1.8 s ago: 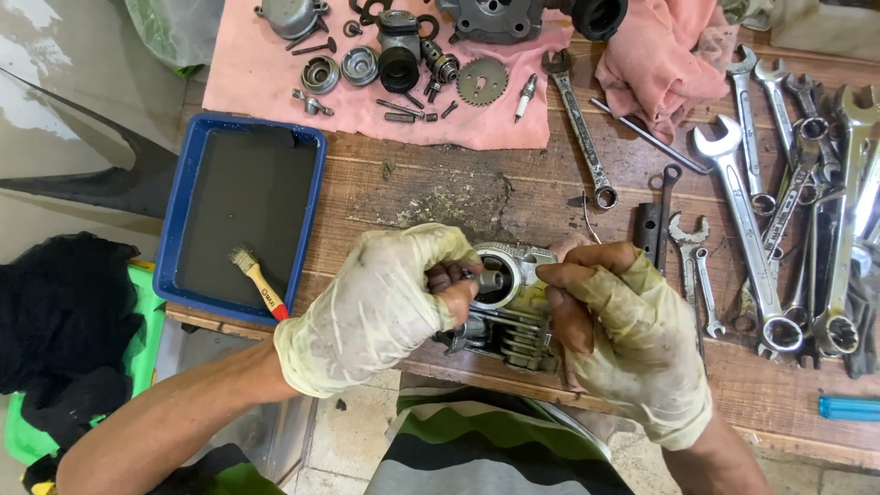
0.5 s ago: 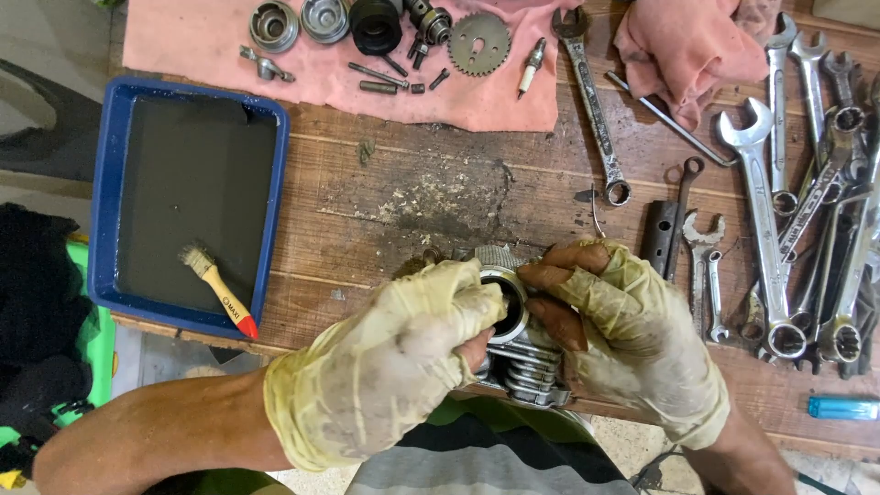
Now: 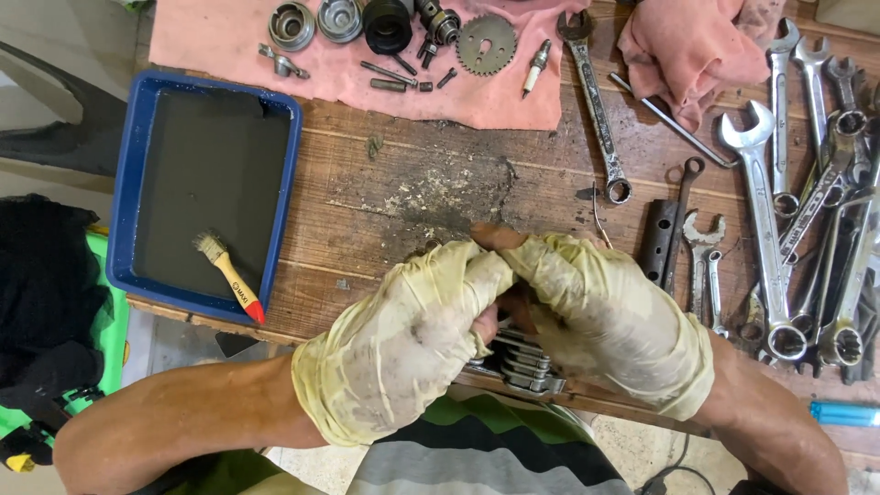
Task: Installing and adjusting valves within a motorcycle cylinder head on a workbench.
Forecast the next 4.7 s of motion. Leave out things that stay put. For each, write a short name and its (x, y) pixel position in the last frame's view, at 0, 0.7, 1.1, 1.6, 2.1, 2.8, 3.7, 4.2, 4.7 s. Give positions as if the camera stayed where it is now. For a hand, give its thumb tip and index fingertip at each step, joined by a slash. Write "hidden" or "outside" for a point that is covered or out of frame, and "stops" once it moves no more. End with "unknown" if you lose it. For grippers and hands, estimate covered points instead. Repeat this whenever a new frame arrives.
finned silver cylinder head: (516, 351) (478, 330) (482, 327) (483, 326) (481, 321) (478, 330) (491, 332) (501, 340) (501, 340)
left hand: (478, 320)/(504, 268) (380, 303)/(389, 272) (406, 313)/(418, 284) (399, 305)/(412, 280) (408, 288)/(417, 279) (405, 306)/(416, 281) (438, 321)/(423, 272) (473, 293)/(479, 270) (486, 296)/(483, 245)
right hand: (511, 297)/(483, 239) (490, 287)/(491, 285) (507, 314)/(469, 293) (508, 290)/(476, 278) (527, 295)/(487, 284) (514, 363)/(468, 308) (472, 287)/(493, 298) (472, 289)/(463, 279) (509, 320)/(485, 255)

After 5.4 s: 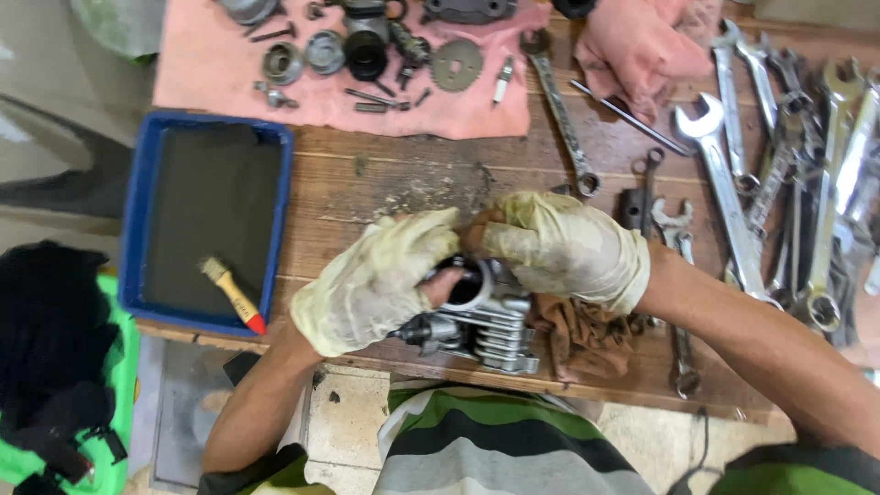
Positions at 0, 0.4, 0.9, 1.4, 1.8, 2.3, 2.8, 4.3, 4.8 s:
finned silver cylinder head: (474, 316) (483, 299) (488, 296) (488, 298) (497, 297) (499, 291) (495, 293) (487, 308) (483, 306)
short steel rocker shaft: hidden hidden hidden hidden (576, 303) (545, 287) hidden hidden hidden
dirty pink rag: (584, 337) (562, 293) (570, 278) (576, 275) (572, 259) stops
left hand: (459, 275)/(464, 243) (451, 266)/(454, 240) (457, 263)/(458, 243) (458, 266)/(462, 245) (466, 260)/(458, 243) (476, 257)/(458, 245) (478, 259)/(457, 249) (463, 277)/(459, 229) (419, 271)/(458, 224)
right hand: (512, 268)/(500, 224) (566, 273)/(549, 258) (591, 288)/(586, 252) (608, 320)/(630, 287) (586, 315)/(590, 294) (557, 300)/(556, 286) (549, 288)/(548, 274) (519, 300)/(533, 271) (520, 296)/(534, 269)

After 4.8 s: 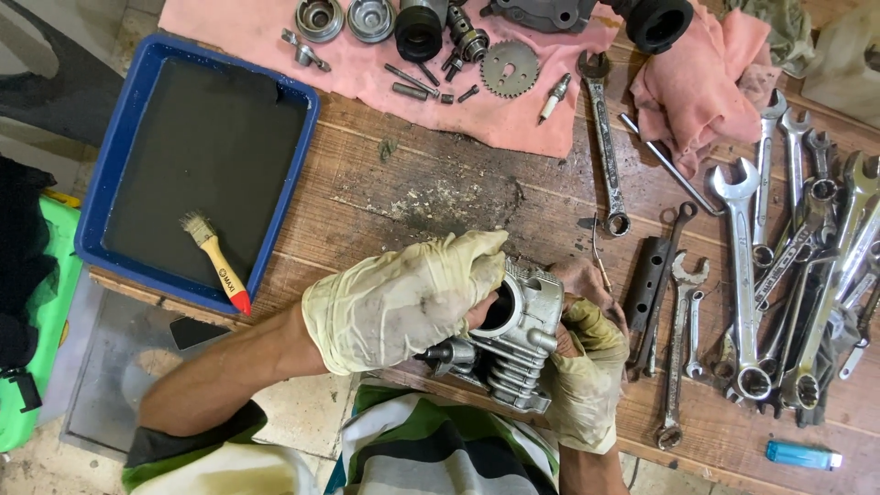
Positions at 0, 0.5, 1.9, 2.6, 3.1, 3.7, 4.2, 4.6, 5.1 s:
left hand: (470, 296)/(506, 247) (444, 287)/(491, 273) (473, 323)/(488, 330) (484, 292)/(499, 283) (479, 284)/(495, 263) (474, 290)/(491, 295) (434, 269)/(433, 285) (429, 270)/(438, 285) (452, 291)/(470, 299)
right hand: (541, 329)/(557, 302) (547, 327)/(560, 301) (546, 325)/(557, 301) (566, 326)/(569, 303) (544, 329)/(559, 287) (534, 324)/(541, 287) (533, 327)/(536, 298) stops

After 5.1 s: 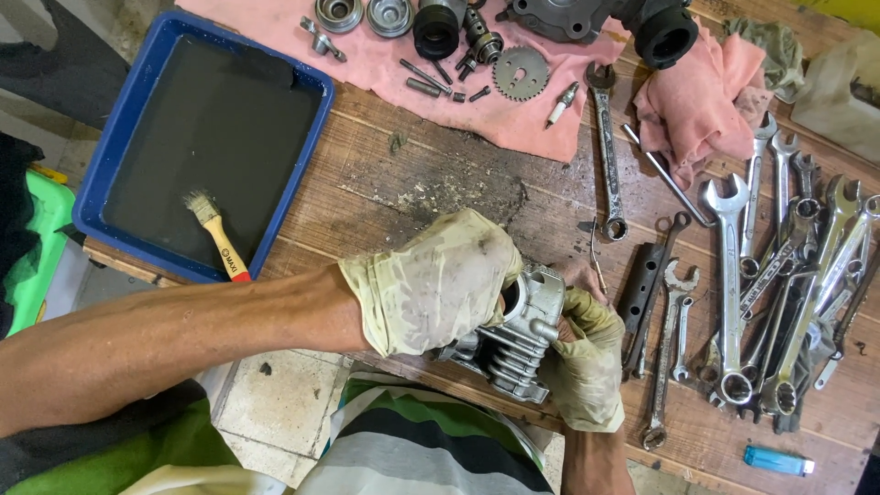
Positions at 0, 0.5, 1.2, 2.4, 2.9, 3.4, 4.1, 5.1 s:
finned silver cylinder head: (512, 333) (512, 331) (503, 321) (552, 334) (545, 336) (504, 313) (473, 301) (506, 333)
thin metal rod: (642, 352) (642, 352) (642, 352) (642, 352) (642, 352) (665, 355) hidden (581, 383)
left hand: (457, 281)/(475, 289) (494, 279)/(483, 281) (510, 291)/(486, 293) (509, 377)/(536, 301) (517, 377)/(526, 299) (474, 260)/(476, 242) (438, 230)/(455, 226) (475, 273)/(487, 261)
right hand: (536, 324)/(541, 294) (534, 322)/(538, 283) (554, 307)/(559, 291) (649, 388)/(662, 355) (624, 388)/(652, 364) (668, 403)/(691, 391) (690, 428)/(711, 446) (567, 394)/(630, 413)

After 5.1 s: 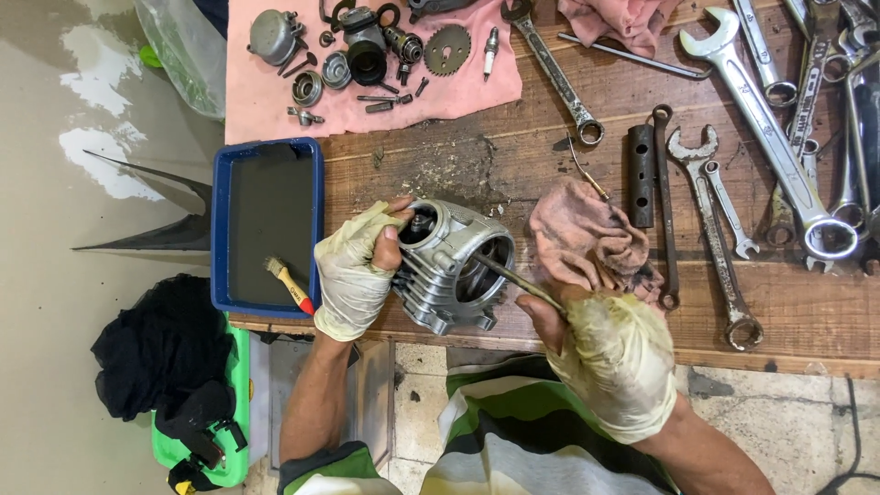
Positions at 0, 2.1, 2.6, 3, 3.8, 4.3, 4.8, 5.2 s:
thin metal rod: (520, 282) (576, 333) (581, 330) (586, 331) (583, 331) (581, 330) (598, 271) (602, 266)
worn combination wrench: (716, 237) (716, 237) (716, 237) (716, 237) (716, 237) (716, 237) (708, 226) (701, 263)
left hand: (392, 224)/(409, 212) (543, 315)/(560, 303) (552, 321)/(566, 304) (555, 321)/(578, 301) (554, 321)/(573, 301) (535, 320)/(558, 309) (540, 291)/(586, 253) (542, 290)/(594, 244)
right hand: (533, 302)/(567, 291) (584, 352)/(593, 325) (587, 338)/(597, 327) (581, 346)/(591, 322) (591, 340)/(600, 323) (617, 344)/(601, 322) (686, 322)/(730, 283) (688, 365)/(698, 304)

